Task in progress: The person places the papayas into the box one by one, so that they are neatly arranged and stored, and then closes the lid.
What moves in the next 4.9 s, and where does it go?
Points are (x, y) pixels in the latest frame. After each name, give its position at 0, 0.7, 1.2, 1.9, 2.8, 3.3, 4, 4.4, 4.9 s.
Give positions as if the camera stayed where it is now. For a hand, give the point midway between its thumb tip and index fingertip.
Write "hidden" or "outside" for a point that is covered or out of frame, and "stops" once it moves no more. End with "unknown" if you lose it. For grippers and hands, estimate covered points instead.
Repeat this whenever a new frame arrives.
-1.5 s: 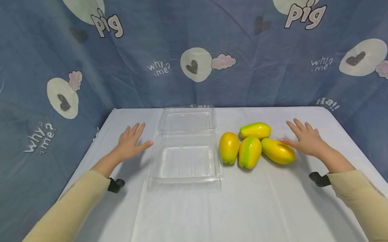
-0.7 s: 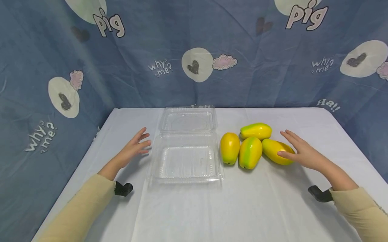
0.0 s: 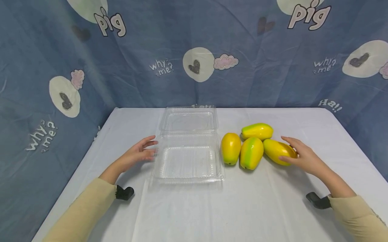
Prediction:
yellow papaya: (279, 152) (282, 153) (284, 153) (287, 147) (273, 132) (257, 124) (228, 120) (216, 120) (203, 121)
right hand: (273, 147) (277, 152) (281, 153) (284, 147) (271, 132) (255, 125) (227, 121) (216, 120) (201, 120)

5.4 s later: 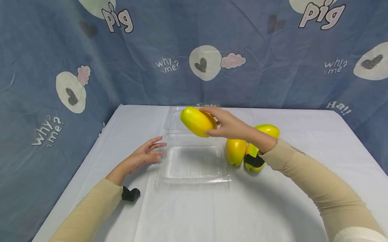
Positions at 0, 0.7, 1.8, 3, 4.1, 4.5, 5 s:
yellow papaya: (198, 122) (184, 129) (178, 138) (178, 144) (178, 147) (181, 149) (181, 150)
right hand: (196, 121) (182, 128) (176, 137) (173, 143) stops

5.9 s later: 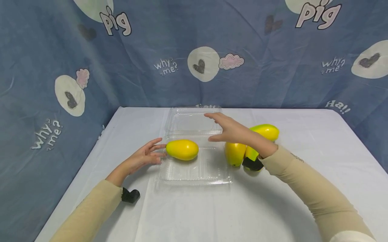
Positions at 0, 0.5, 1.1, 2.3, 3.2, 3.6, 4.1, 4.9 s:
right hand: (201, 127) (217, 125) (235, 114) (259, 112) (257, 127) (257, 129) (260, 129) (263, 127)

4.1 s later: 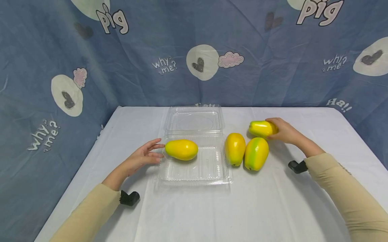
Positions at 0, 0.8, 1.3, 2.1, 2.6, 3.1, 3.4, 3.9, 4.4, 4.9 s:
yellow-green papaya: (264, 129) (266, 126) (267, 120) (252, 117) (237, 122) (220, 131) (215, 135) (206, 143) (205, 144) (205, 147)
right hand: (260, 129) (263, 126) (263, 120) (251, 117) (235, 120) (219, 130) (213, 134) (204, 142) (200, 144) (201, 146)

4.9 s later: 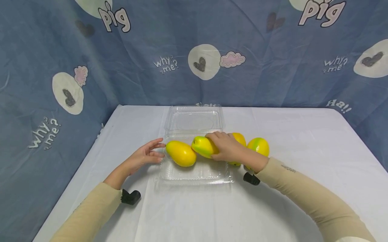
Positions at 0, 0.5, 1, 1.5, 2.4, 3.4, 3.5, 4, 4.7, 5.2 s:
yellow papaya with green stripe: (258, 149) (258, 149) (258, 149) (258, 149) (258, 149) (260, 150) (260, 149) (261, 146) (265, 142) (267, 137)
right hand: (202, 146) (201, 145) (202, 145) (205, 144) (240, 139) (254, 152) (255, 151) (256, 148) (259, 143) (262, 137)

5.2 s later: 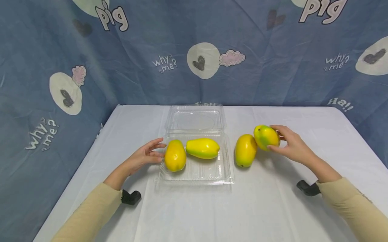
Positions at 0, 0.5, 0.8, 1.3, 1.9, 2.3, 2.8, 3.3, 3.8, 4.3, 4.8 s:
yellow papaya with green stripe: (266, 138) (261, 138) (255, 140) (245, 141) (224, 150) (216, 157) (211, 166) (210, 168) (210, 169) (215, 170) (215, 170)
right hand: (262, 137) (256, 135) (250, 138) (240, 139) (219, 150) (211, 157) (206, 167) (205, 168) (207, 165) (193, 155) (176, 159)

